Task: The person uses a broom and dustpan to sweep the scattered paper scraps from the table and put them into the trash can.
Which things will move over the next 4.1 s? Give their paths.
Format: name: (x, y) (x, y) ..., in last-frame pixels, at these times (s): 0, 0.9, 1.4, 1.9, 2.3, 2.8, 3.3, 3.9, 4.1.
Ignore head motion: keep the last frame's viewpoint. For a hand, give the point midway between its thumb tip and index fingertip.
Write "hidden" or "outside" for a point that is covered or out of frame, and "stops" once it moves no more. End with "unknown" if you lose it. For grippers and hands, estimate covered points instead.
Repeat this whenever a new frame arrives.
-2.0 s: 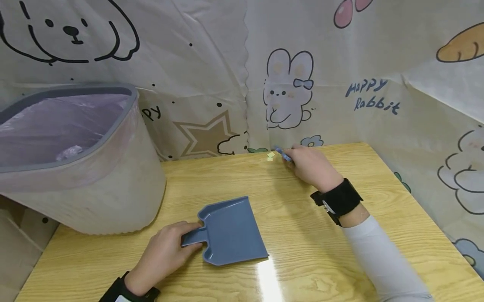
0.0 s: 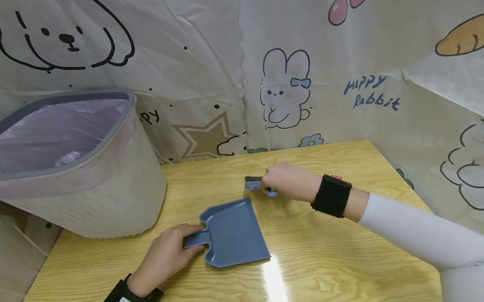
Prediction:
small blue hand broom: (259, 185) (274, 169) (274, 199) (305, 182) (331, 181) (316, 194) (284, 212) (259, 222) (253, 222)
larger yellow paper scrap: (273, 209) (273, 209) (273, 209) (273, 209) (273, 209) (273, 209) (273, 209) (250, 223) (241, 231)
right hand: (263, 188) (276, 173) (281, 197) (297, 186) (312, 176) (299, 185) (267, 207) (245, 217) (240, 219)

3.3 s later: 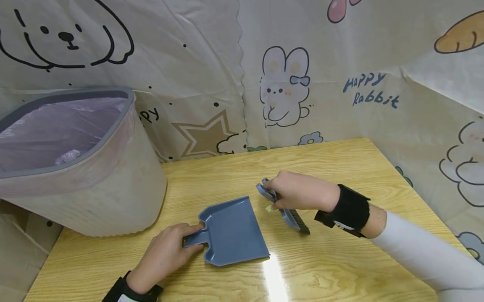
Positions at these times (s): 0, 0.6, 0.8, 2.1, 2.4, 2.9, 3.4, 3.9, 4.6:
small blue hand broom: (284, 210) (258, 220) (253, 220) (262, 209) (244, 210) (254, 200) (272, 203) (245, 217) (281, 187)
larger yellow paper scrap: (271, 208) (250, 219) (240, 228) stops
right hand: (267, 204) (244, 214) (240, 217) (247, 199) (237, 198) (246, 190) (257, 195) (232, 208) (270, 176)

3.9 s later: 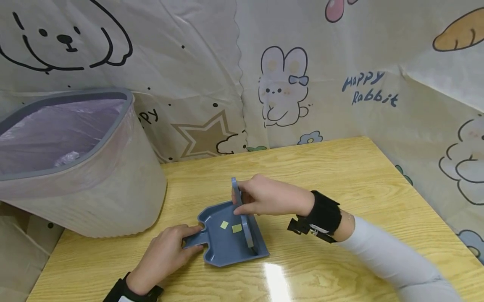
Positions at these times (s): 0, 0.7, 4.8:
blue plastic dustpan: (230, 233) (230, 232) (150, 155)
small blue hand broom: (244, 217) (280, 186) (284, 187)
left hand: (201, 235) (200, 234) (111, 181)
right hand: (231, 208) (269, 176) (272, 175)

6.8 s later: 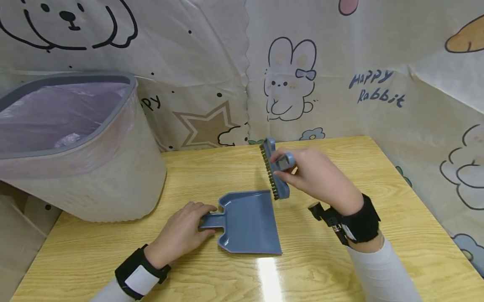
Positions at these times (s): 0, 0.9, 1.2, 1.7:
small blue hand broom: (276, 169) (254, 226) (255, 228) hidden
right hand: (266, 170) (255, 240) (252, 249) unknown

